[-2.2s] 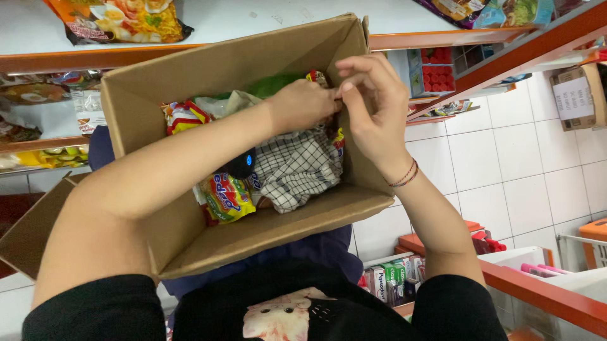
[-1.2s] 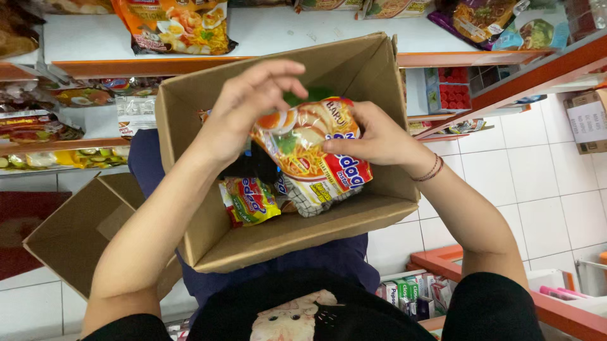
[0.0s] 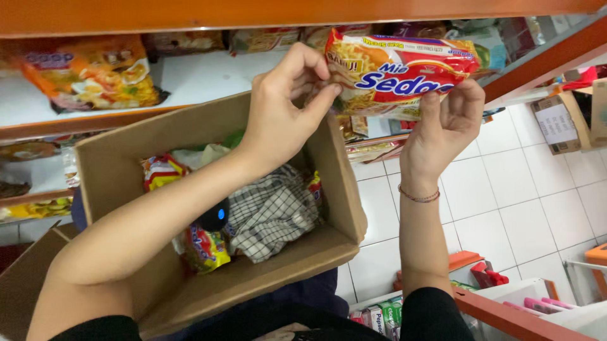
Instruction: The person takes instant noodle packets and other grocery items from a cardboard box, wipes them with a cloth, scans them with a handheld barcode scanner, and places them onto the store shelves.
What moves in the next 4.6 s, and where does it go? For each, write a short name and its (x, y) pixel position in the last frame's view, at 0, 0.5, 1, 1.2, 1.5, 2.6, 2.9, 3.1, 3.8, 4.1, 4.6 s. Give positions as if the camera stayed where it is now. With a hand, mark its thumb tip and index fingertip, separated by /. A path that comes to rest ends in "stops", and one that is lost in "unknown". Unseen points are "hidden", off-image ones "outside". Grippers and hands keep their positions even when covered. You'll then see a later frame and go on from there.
open cardboard box: (223, 213) (223, 213) (223, 213) (223, 213) (223, 213) (231, 194) (231, 199) (238, 205) (259, 232) (260, 230) (267, 221)
red and white Mie Sedaap noodle packet: (398, 76) (407, 46) (381, 49) (375, 51) (373, 53) (342, 71) (342, 71) hidden hidden hidden hidden
left hand: (338, 85)/(322, 75) (374, 85)/(369, 42) (376, 91)/(360, 44) (376, 94)/(358, 38) (379, 93)/(360, 38) (111, 217)/(91, 240) (104, 228)/(93, 248) (123, 240)/(110, 262) (166, 268)/(154, 283) (166, 269)/(153, 288) (204, 277)/(184, 295)
right hand: (428, 90)/(453, 80) (428, 58)/(441, 50) (383, 67)/(412, 45) (383, 64)/(405, 48) (382, 67)/(396, 51) (320, 150)/(356, 165) (332, 155)/(354, 173) (343, 170)/(363, 185) (357, 216)/(364, 234) (357, 227)/(360, 238) (355, 218)/(367, 240)

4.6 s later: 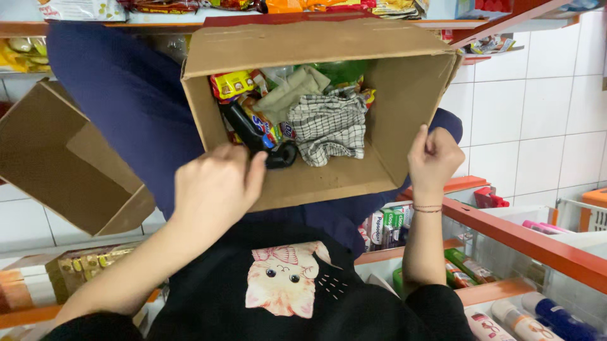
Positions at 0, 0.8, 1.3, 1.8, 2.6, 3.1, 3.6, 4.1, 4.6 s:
open cardboard box: (318, 114) (308, 100) stops
red and white Mie Sedaap noodle packet: hidden (241, 73) (286, 125) (389, 129) (381, 127) (369, 136) (378, 92) (421, 121) (392, 128)
pale green cloth: (292, 93) (292, 93) (306, 120) (317, 141) (318, 136) (343, 81) (358, 128) (330, 126) (326, 134)
left hand: (258, 158)/(235, 174) (256, 89)/(248, 85) (267, 154)/(261, 151) (310, 164)/(312, 138) (303, 155)/(317, 122) (368, 134)/(385, 82) (369, 173)/(398, 144) (326, 137)/(334, 100) (334, 157)/(350, 129)
right hand: (426, 125)/(433, 150) (305, 99)/(315, 99) (297, 144)/(315, 76) (369, 141)/(396, 113) (404, 128)/(401, 106) (394, 133)/(366, 100) (428, 126)/(404, 82) (497, 142)/(501, 100) (447, 139)/(429, 89)

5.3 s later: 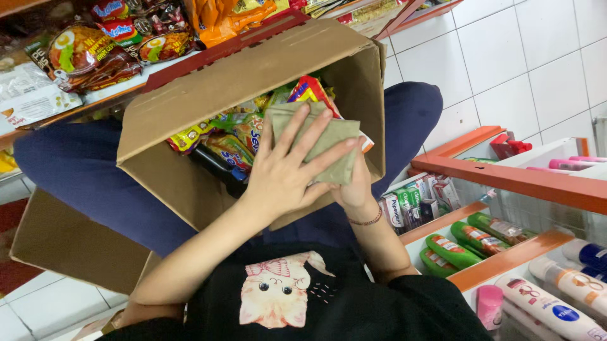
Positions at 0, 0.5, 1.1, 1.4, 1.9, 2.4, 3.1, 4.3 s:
red and white Mie Sedaap noodle packet: (322, 106) (354, 110) (399, 133) (395, 139) (399, 159) (337, 161) (361, 129) (342, 117)
pale green cloth: (318, 144) (320, 163) (251, 141) stops
checkered cloth: hidden hidden (325, 154) (313, 139) (365, 146) (304, 132) (299, 180) (320, 170)
left hand: (340, 187)/(349, 140) (331, 188)/(355, 170) (309, 172)/(308, 132) (308, 158)/(323, 129) (342, 190)/(355, 146) (311, 170)/(315, 122) (290, 175)/(288, 138) (335, 199)/(362, 168)
right hand: (361, 143)/(329, 124) (412, 115)/(378, 91) (467, 135)/(435, 100) (460, 144)/(427, 115) (390, 152)/(363, 128) (371, 141)/(330, 122) (410, 149)/(393, 109) (357, 147)/(340, 126)

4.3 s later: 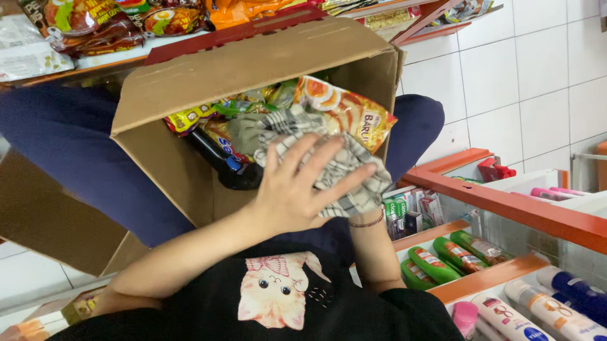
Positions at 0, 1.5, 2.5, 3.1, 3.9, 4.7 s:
red and white Mie Sedaap noodle packet: (346, 116) (353, 158) (346, 158) (312, 184) (313, 157) (344, 140)
black barcode scanner: (226, 163) (238, 171) (253, 158) (268, 141) (228, 133) (272, 159)
left hand: (335, 194)/(369, 164) (235, 168)/(236, 157) (262, 218)/(258, 189) (270, 198)/(273, 159) (251, 194)/(240, 145) (273, 194)/(269, 157)
right hand: (357, 147)/(342, 125) (395, 160)/(323, 145) (346, 184)/(368, 121) (316, 201)/(320, 147) (331, 171)/(334, 133) (353, 159)/(371, 130)

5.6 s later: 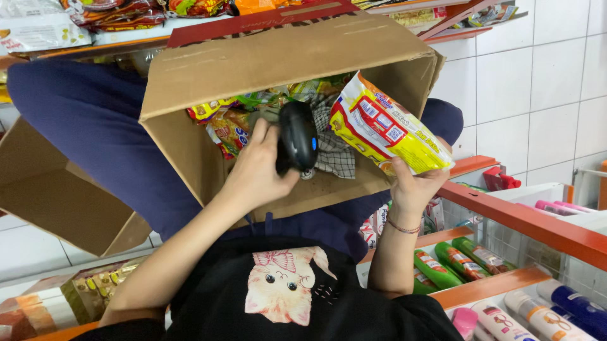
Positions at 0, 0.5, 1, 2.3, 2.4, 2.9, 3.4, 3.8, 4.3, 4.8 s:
red and white Mie Sedaap noodle packet: (389, 128) (345, 144) (303, 130) outside outside outside outside outside stops
black barcode scanner: (297, 137) (302, 155) hidden (291, 167) stops
left hand: (292, 170)/(278, 135) (304, 158)/(297, 138) (310, 167)/(304, 129) outside outside outside outside outside (304, 146)/(306, 132) (305, 105)/(305, 105)
right hand: (395, 156)/(431, 138) (354, 177)/(366, 173) (318, 197)/(354, 184) outside outside outside outside outside (415, 102)/(420, 89) (384, 141)/(386, 131)

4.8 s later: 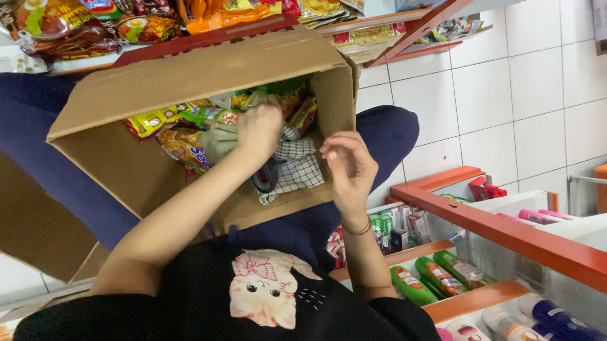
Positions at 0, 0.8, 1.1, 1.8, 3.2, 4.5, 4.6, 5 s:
yellow and green Mie Sedaap noodle packet: (302, 116) (273, 148) (252, 141) (213, 126) hidden hidden hidden hidden
left hand: (269, 119)/(270, 119) (239, 153)/(245, 147) (185, 121)/(166, 104) (119, 113)/(127, 124) unknown
right hand: (329, 151)/(329, 142) (290, 156)/(326, 105) (286, 148)/(288, 125) (244, 158)/(249, 108) unknown

